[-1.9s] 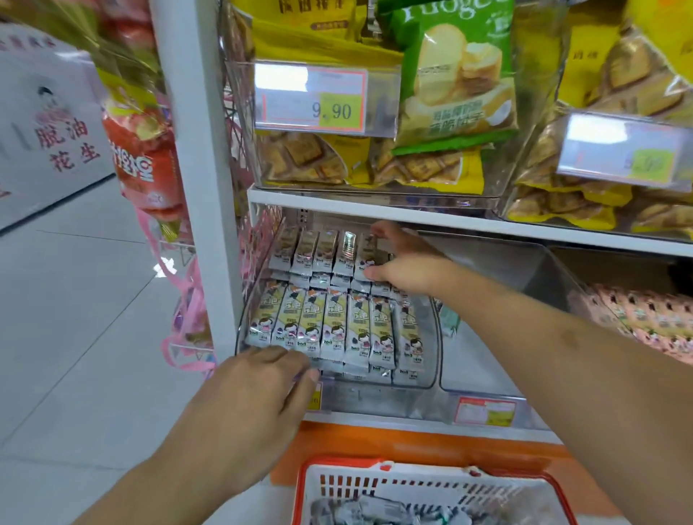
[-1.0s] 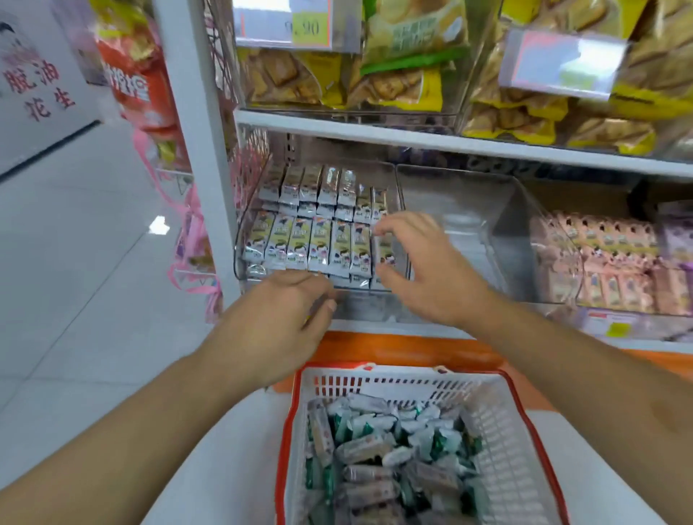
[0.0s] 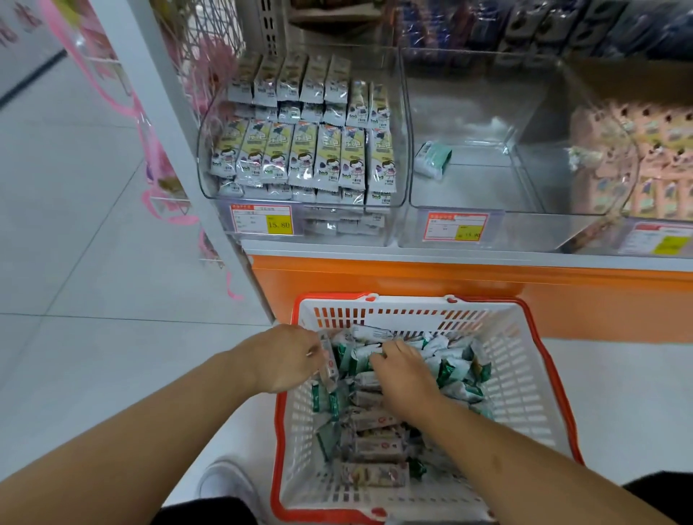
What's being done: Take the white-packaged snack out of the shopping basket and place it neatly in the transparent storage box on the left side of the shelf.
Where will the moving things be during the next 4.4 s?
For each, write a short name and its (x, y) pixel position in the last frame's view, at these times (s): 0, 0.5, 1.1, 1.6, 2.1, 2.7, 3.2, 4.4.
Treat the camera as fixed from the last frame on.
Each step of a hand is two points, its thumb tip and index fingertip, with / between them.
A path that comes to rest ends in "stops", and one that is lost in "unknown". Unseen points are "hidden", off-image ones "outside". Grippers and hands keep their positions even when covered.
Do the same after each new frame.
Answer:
white snack packet: (367, 380) (383, 320) (375, 239) (371, 95) (354, 75) (360, 80) stops
white snack packet: (367, 399) (367, 399) (367, 399) (367, 399) (367, 399) (367, 399) (367, 399) (369, 264)
left hand: (327, 350)/(313, 364) (388, 311)/(382, 311) (394, 263)/(369, 242) (283, 180)/(287, 182) (279, 174)/(287, 192) (289, 187)/(294, 194) (329, 355)/(320, 363) (393, 259)/(376, 267)
right hand: (398, 382)/(379, 365) (409, 317)/(378, 297) (360, 297)/(369, 196) (359, 132)/(372, 70) (348, 94)/(350, 56) (381, 115)/(385, 79) (401, 384)/(386, 362) (372, 305)/(375, 211)

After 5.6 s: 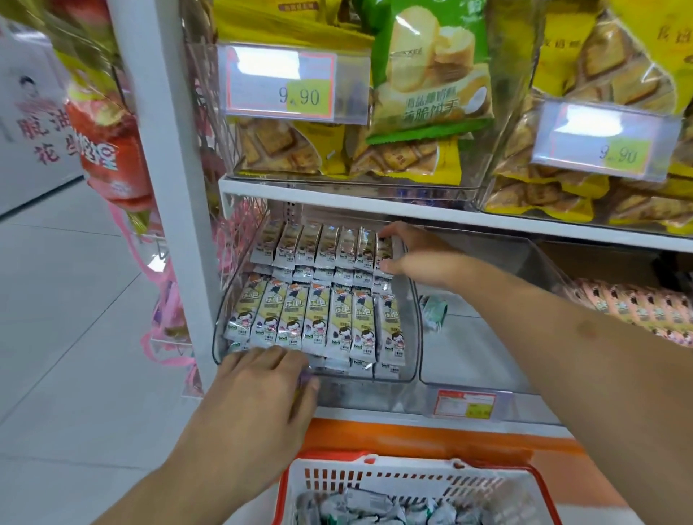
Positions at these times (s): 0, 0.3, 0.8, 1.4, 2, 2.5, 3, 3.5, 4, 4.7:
white snack packet: outside outside outside outside outside outside (400, 522) (288, 323) (240, 293) (244, 296)
left hand: (316, 376)/(316, 371) (320, 376)/(315, 365) (337, 407)/(340, 389) outside outside (380, 493)/(385, 499) (375, 453)/(392, 467) (249, 354)/(247, 385) (234, 341)/(214, 397) (314, 510)/outside
right hand: (377, 263)/(379, 234) (381, 263)/(380, 229) (419, 317)/(415, 288) outside outside outside/(418, 522) outside/(398, 439) (270, 338)/(298, 270) (225, 307)/(244, 262) (361, 521)/(349, 512)

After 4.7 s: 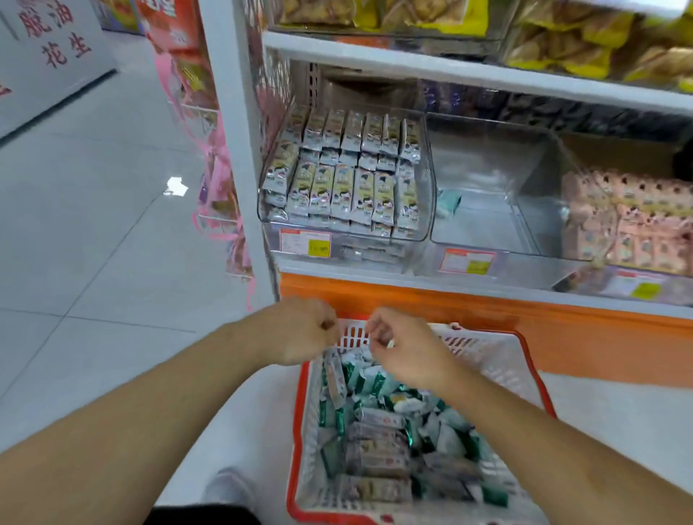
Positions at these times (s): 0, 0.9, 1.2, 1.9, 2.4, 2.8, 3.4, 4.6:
white snack packet: (335, 377) (357, 351) (392, 330) (392, 300) (399, 303) (397, 294) (314, 173) (302, 170)
left hand: (343, 326)/(325, 344) (339, 344)/(328, 361) (400, 310)/(407, 319) (399, 282)/(392, 285) (417, 310)/(403, 302) (416, 302)/(393, 296) (283, 197)/(281, 228) (344, 379)/(318, 399)
right hand: (377, 344)/(368, 338) (370, 358)/(363, 326) (397, 369)/(401, 330) (384, 334)/(388, 244) (427, 280)/(420, 235) (390, 334)/(391, 249) (290, 185)/(315, 132) (406, 428)/(397, 415)

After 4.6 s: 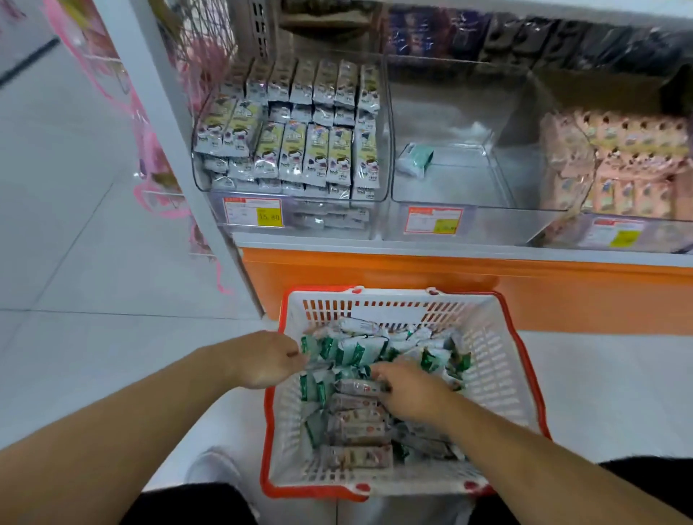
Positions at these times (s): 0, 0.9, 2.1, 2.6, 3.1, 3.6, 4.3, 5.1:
white snack packet: (360, 388) (356, 388) (359, 298) (357, 252) (277, 127) (259, 126) (265, 129) (265, 129)
white snack packet: hidden hidden hidden hidden hidden hidden (349, 401) (363, 359)
left hand: (312, 353)/(286, 376) (321, 352)/(292, 370) (359, 310)/(368, 302) (360, 266)/(353, 255) (245, 186)/(238, 187) (248, 193)/(242, 188) (302, 373)/(291, 382) (370, 334)/(361, 347)
right hand: (384, 396)/(375, 384) (379, 404)/(353, 377) (382, 295)/(343, 245) (350, 290)/(354, 200) (265, 152)/(276, 87) (253, 131)/(264, 93) (380, 440)/(374, 414) (387, 346)/(366, 324)

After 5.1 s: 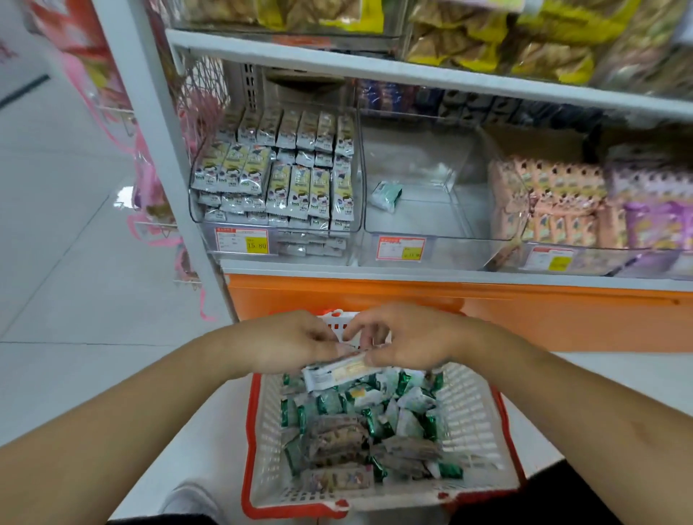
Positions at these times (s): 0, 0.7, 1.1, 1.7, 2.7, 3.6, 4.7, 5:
white snack packet: (341, 371) (342, 294) (335, 247) (276, 176) stops
white snack packet: hidden hidden hidden hidden (337, 436) (352, 331) (299, 174) (299, 176)
left hand: (348, 347)/(340, 360) (357, 285)/(342, 296) (286, 230)/(287, 231) (253, 239)/(237, 211) (296, 413)/(264, 427) (368, 332)/(363, 329) (274, 226)/(268, 213) (274, 223)/(268, 203)
right hand: (363, 358)/(344, 340) (336, 322)/(337, 250) (328, 273)/(337, 204) (266, 186)/(274, 154) (358, 469)/(352, 462) (363, 305)/(355, 269) (286, 189)/(297, 154) (291, 190)/(300, 150)

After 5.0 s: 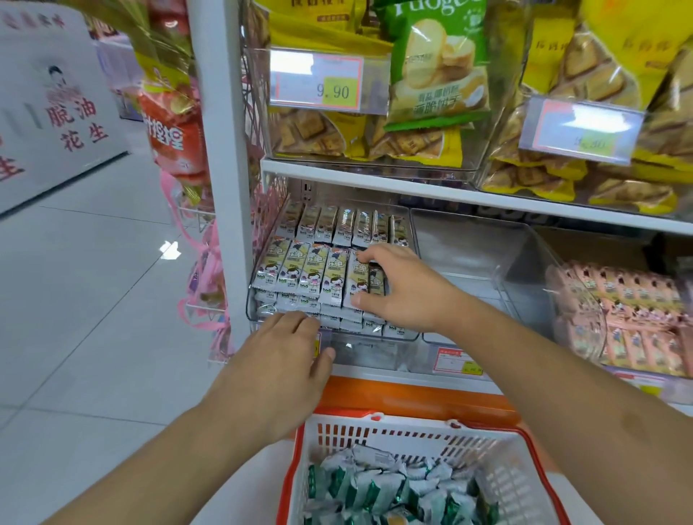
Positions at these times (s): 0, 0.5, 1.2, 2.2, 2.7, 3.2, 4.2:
white snack packet: hidden outside outside (414, 372) (380, 283) stops
left hand: (335, 337)/(327, 310) (354, 456)/(343, 446) outside (396, 353)/(394, 372) (333, 351)/(322, 323) (338, 356)/(331, 320) outside/(319, 523)
right hand: (350, 296)/(359, 254) (400, 425)/(392, 420) outside (396, 403)/(400, 327) (367, 298)/(379, 259) (384, 295)/(392, 248) outside

